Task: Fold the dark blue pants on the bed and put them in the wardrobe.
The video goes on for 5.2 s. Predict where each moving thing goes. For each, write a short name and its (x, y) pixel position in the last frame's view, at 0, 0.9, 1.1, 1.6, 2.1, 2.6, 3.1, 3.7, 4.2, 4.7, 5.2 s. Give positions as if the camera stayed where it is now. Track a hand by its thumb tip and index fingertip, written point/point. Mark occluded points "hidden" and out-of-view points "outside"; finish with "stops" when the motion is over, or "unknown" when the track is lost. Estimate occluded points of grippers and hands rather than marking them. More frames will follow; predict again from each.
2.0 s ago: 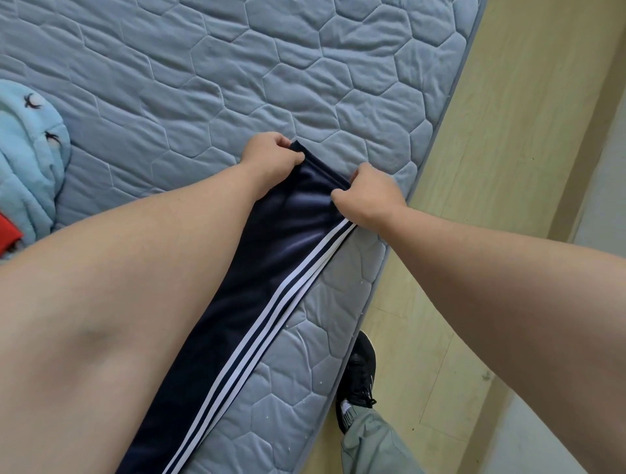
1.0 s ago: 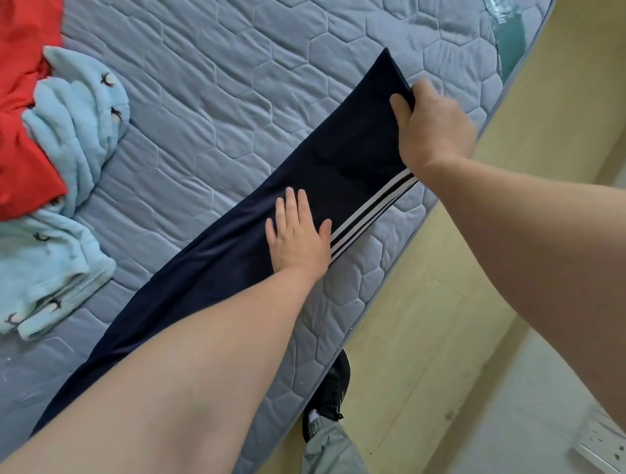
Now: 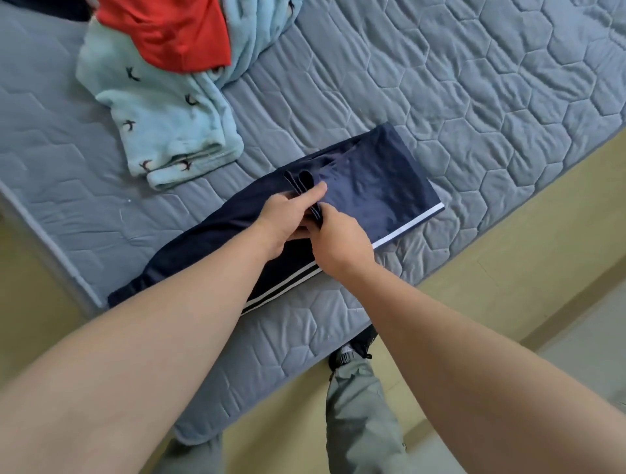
dark blue pants with three white stripes: (313, 210) (221, 257) (217, 260) (226, 255) (227, 259) (227, 256) (230, 237) (271, 225) (284, 223) (284, 224) (277, 235)
left hand: (326, 186)/(322, 204) (132, 290)/(119, 307) (126, 297)/(118, 310) (139, 295)/(131, 311) (145, 297)/(137, 302) (130, 293)/(135, 291) (165, 246)/(172, 252) (262, 222)/(269, 217) (248, 233)/(219, 230) (248, 211)/(235, 228) (254, 245)/(259, 254)
right hand: (317, 222)/(315, 217) (148, 340)/(146, 322) (140, 346)/(141, 328) (209, 276)/(214, 259) (222, 254)/(224, 230) (213, 246)/(224, 218) (192, 233)/(196, 244) (286, 226)/(295, 209) (329, 215)/(324, 190) (323, 212)/(342, 211) (307, 220)/(317, 217)

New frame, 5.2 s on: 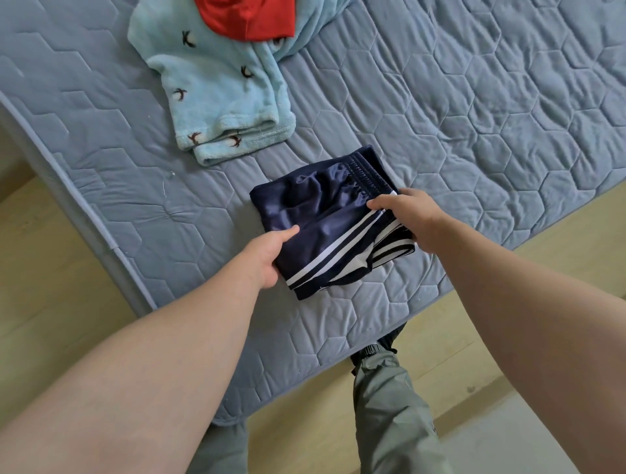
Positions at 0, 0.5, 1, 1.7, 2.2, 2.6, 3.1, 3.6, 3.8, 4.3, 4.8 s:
dark blue pants with three white stripes: (331, 221) (211, 264) hidden hidden hidden hidden hidden hidden hidden hidden hidden
left hand: (305, 229)/(308, 239) (130, 255)/(160, 284) unknown
right hand: (369, 207)/(375, 205) (263, 215)/(279, 217) unknown

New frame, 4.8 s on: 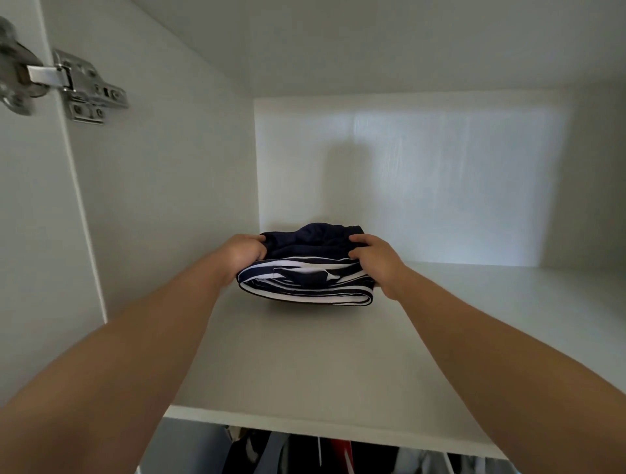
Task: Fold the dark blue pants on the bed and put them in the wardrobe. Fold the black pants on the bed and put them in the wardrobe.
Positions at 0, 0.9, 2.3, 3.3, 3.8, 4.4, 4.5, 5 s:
left hand: (254, 262)/(268, 241) (294, 308)/(292, 296) unknown
right hand: (353, 255)/(349, 237) (308, 306)/(313, 297) unknown

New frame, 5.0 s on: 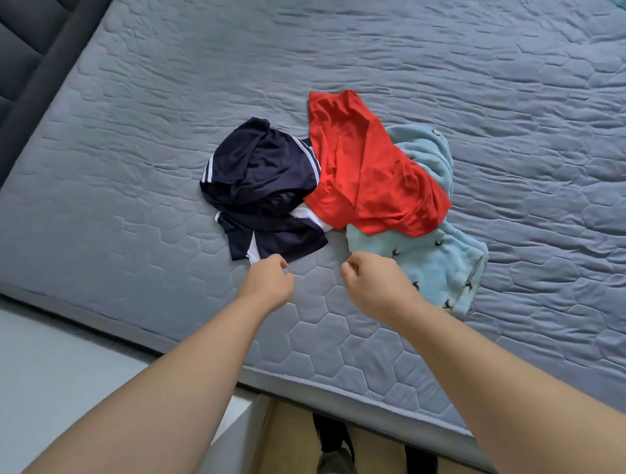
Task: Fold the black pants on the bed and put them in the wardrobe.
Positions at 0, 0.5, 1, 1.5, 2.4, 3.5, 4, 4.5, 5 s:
black-navy pants with two white stripes: (262, 181) (262, 181) (260, 176) (257, 161) (362, 192) (553, 13) outside outside outside
left hand: (286, 274)/(284, 265) (275, 277)/(281, 268) (261, 235)/(261, 235) (222, 179)/(243, 212) unknown
right hand: (347, 261)/(353, 281) (335, 257)/(338, 271) (331, 251)/(339, 271) (328, 299)/(327, 293) unknown

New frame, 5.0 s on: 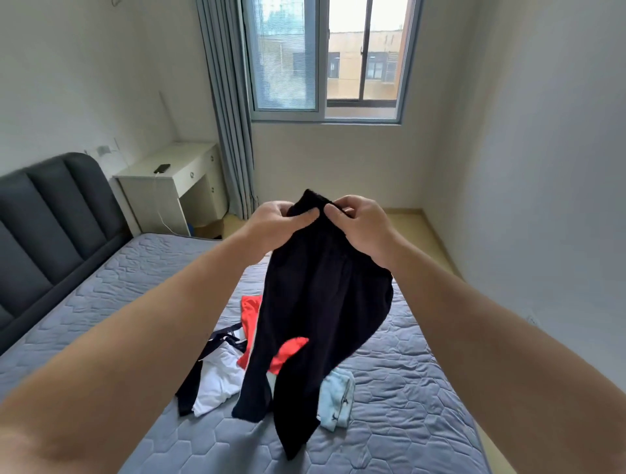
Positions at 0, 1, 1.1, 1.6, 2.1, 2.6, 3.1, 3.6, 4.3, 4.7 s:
black-navy pants with two white stripes: (318, 298) (338, 280) (340, 280) (353, 289) (368, 307) (384, 294) (380, 287) (373, 301) (378, 294) (377, 293)
left hand: (320, 214)/(312, 219) (287, 192)/(286, 194) (282, 185)/(282, 185) (299, 192)/(302, 196) (324, 186)/(321, 201) (385, 196)/(381, 202) (408, 217)/(396, 201) (377, 223)/(394, 193) (379, 203)/(394, 196) (368, 209)/(382, 199)
right hand: (325, 204)/(326, 212) (394, 196)/(400, 196) (397, 204)/(401, 204) (430, 215)/(433, 214) (435, 208)/(441, 212) (402, 211)/(400, 201) (400, 220)/(416, 194) (399, 237)/(394, 208) (391, 224)/(415, 226) (398, 240)/(429, 233)

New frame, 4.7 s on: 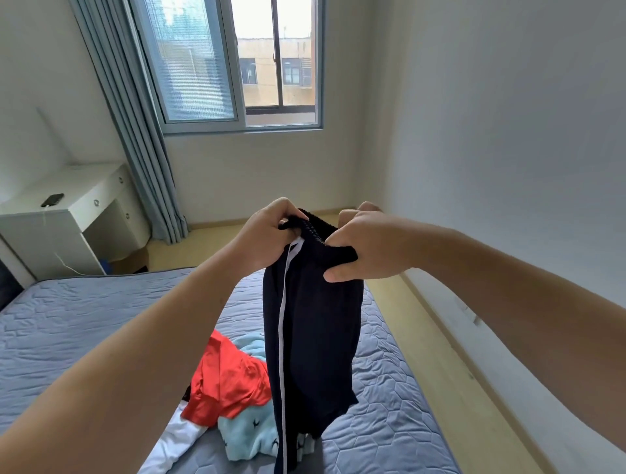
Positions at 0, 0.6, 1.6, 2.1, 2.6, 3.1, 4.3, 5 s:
black-navy pants with two white stripes: (313, 332) (345, 334) (392, 307) (388, 324) (353, 284) (336, 218) (366, 404) (368, 401)
left hand: (291, 236)/(303, 225) (315, 213)/(320, 196) (391, 204)/(394, 203) (408, 182)/(402, 192) (378, 179)/(370, 167) (385, 177)/(375, 169) outside (402, 413)/(398, 409)
right hand: (325, 270)/(355, 257) (371, 226)/(375, 192) (454, 220)/(457, 207) (460, 202)/(465, 190) (419, 175)/(403, 164) (421, 176)/(410, 161) outside (429, 384)/(417, 385)

